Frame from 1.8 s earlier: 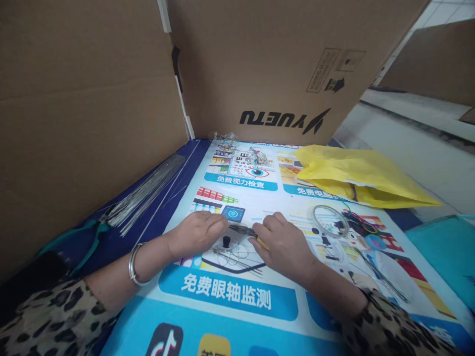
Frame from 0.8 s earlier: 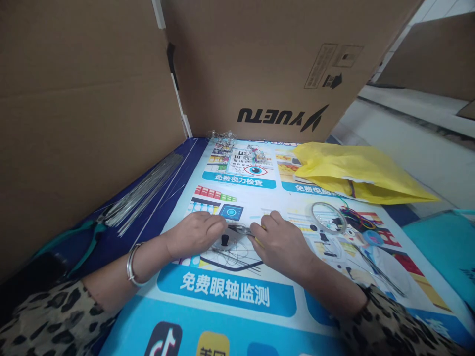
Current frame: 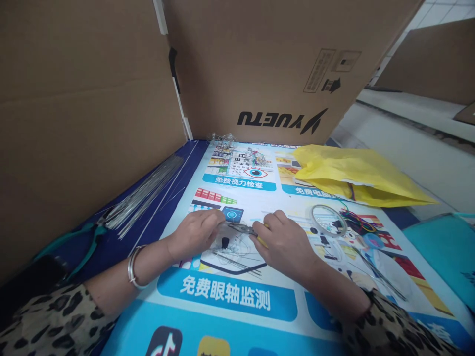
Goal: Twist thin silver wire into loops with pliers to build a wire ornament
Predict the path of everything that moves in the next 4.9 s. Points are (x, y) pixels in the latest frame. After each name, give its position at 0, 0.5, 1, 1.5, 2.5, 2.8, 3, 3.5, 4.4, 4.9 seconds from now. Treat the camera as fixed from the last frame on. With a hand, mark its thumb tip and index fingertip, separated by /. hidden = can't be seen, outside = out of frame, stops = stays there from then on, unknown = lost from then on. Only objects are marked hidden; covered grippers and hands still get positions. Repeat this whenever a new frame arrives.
left hand: (217, 224)/(224, 222) (216, 225)/(224, 222) (213, 228)/(222, 227) (213, 233)/(222, 231) (214, 230)/(221, 229) (215, 235)/(223, 232) (215, 236)/(225, 234) (218, 235)/(226, 231) (221, 226)/(224, 225) (224, 220)/(226, 223)

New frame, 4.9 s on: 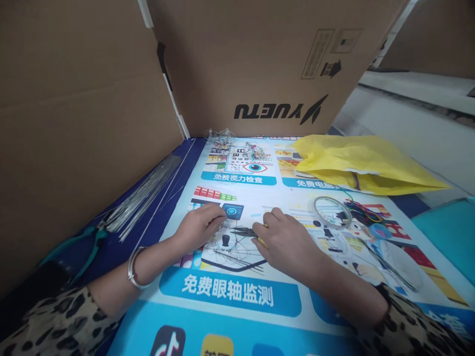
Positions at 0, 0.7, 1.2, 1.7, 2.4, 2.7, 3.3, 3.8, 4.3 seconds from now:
yellow-handled pliers: (254, 233) (253, 234) (258, 224) (259, 226) (263, 217) (265, 213) (261, 215) (260, 206) (260, 206)
looped silver wire ornament: (225, 235) (227, 235) (220, 233) (217, 234) (228, 234) (228, 230) (233, 232) stops
left hand: (223, 218)/(226, 221) (224, 220)/(230, 218) (213, 220)/(219, 219) (208, 222)/(214, 225) (220, 221)/(222, 222) (219, 218)/(227, 215) (221, 218)/(227, 215) (224, 214)/(232, 208) (224, 217)/(233, 218)
right hand: (256, 237)/(259, 234) (256, 236)/(257, 233) (261, 228)/(260, 219) (262, 229)/(259, 219) (264, 220)/(263, 213) (263, 217)/(264, 209) (257, 227)/(249, 220) (246, 240)/(244, 227) (248, 241)/(244, 224)

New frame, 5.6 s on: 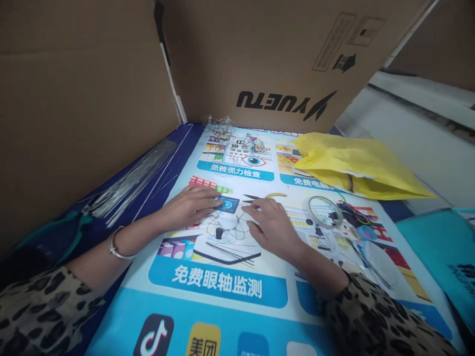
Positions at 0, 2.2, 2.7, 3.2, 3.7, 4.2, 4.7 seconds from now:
short silver wire piece: hidden (232, 263) (233, 260) (240, 223) (245, 198) stops
left hand: (212, 211)/(224, 204) (214, 287)/(215, 291) (219, 267)/(218, 277) (225, 230)/(227, 237) (231, 205)/(234, 208) (232, 196)/(237, 201) (241, 199)/(238, 200)
right hand: (251, 222)/(243, 210) (245, 281)/(242, 289) (248, 267)/(243, 277) (253, 232)/(247, 236) (257, 206)/(249, 206) (253, 201)/(248, 201) (249, 203)/(248, 198)

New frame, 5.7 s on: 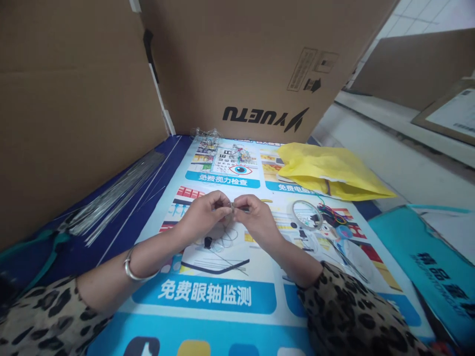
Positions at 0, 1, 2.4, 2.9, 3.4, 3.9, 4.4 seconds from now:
yellow-handled pliers: hidden (253, 205) (245, 207) (245, 209) stops
short silver wire piece: (232, 207) (220, 191) (219, 201) (219, 206) stops
left hand: (231, 209)/(229, 210) (211, 180)/(207, 186) (214, 188)/(205, 191) (216, 190)/(208, 193) stops
right hand: (236, 211)/(235, 207) (250, 209)/(247, 199) (239, 212)/(245, 201) (240, 212)/(244, 202) (243, 209)/(244, 203) stops

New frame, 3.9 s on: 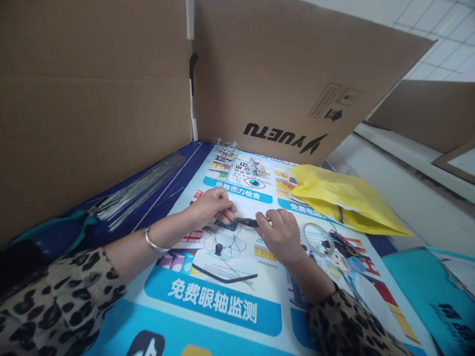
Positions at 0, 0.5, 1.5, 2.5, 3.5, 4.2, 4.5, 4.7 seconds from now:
right hand: (258, 222)/(257, 217) (257, 223)/(258, 219) (250, 231)/(257, 234) (246, 228)/(252, 215) (248, 227)/(250, 215) (250, 226)/(250, 216) (246, 229)/(250, 218) (244, 231)/(250, 223)

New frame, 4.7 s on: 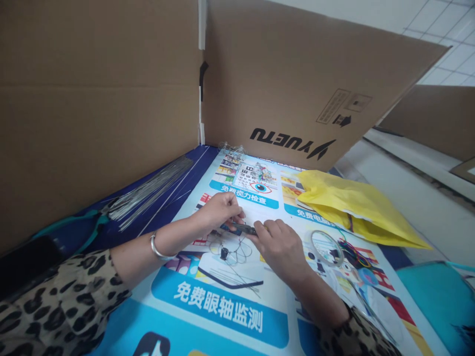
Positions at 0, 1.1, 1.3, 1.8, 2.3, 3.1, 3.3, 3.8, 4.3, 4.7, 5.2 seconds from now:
yellow-handled pliers: (255, 232) (254, 237) (261, 231) (262, 231) (264, 233) (260, 240) (260, 240) (258, 239) (259, 240) (261, 239) (264, 237)
short silver wire piece: (240, 220) (241, 215) (238, 212) (241, 215) (236, 219) (235, 227) (236, 227) (234, 229) (233, 230) (234, 227) (236, 223)
left hand: (244, 210)/(238, 210) (242, 211)/(240, 215) (237, 205)/(236, 209) (240, 214)/(238, 217) (233, 222)/(232, 219) (231, 222)/(223, 232) (232, 223)/(225, 233) (234, 222)/(226, 233) (232, 222)/(225, 231) (234, 220)/(226, 229) (233, 228)/(230, 220)
right hand: (249, 236)/(256, 228) (248, 239)/(252, 238) (253, 233)/(256, 228) (253, 231)/(258, 228) (258, 235)/(262, 232) (256, 243)/(260, 239) (255, 243)/(260, 237) (256, 244)/(261, 234) (255, 244)/(260, 236) (256, 242)/(259, 235) (257, 239)/(260, 234)

